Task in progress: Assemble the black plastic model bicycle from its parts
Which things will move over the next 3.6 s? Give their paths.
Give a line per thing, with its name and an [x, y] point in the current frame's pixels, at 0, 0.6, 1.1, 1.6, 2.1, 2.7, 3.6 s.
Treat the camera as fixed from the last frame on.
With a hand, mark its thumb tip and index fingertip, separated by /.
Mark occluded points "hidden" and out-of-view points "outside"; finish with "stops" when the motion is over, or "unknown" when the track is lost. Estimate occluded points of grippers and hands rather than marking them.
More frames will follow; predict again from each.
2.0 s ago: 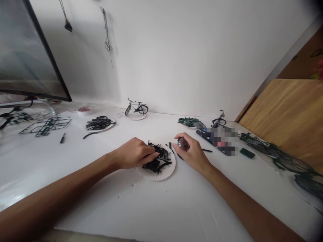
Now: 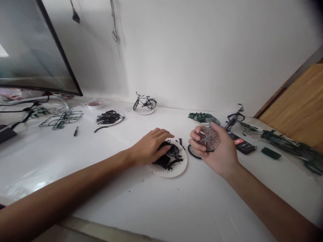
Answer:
black spoked model bicycle wheel: [208, 138] [212, 134] [200, 139] [192, 142] [184, 147] [187, 149] [184, 148]
left hand: [170, 146]/[175, 140] [173, 155]/[186, 156] [176, 150]/[177, 151] [169, 147]/[177, 148] [166, 142]/[168, 143] [172, 144]/[170, 145] [176, 130]/[175, 129]
right hand: [209, 122]/[200, 132] [221, 118]/[207, 126] [193, 132]/[193, 133] [184, 139]/[184, 141] [177, 143]/[179, 145] [182, 143]/[178, 143] [178, 149]/[177, 137]

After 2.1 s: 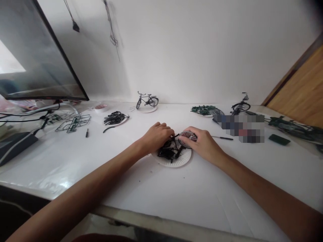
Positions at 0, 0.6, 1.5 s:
left hand: [170, 136]/[173, 137] [176, 137]/[174, 139] [179, 123]/[178, 123]
right hand: [180, 136]/[183, 138] [186, 136]/[182, 137] [182, 142]/[181, 130]

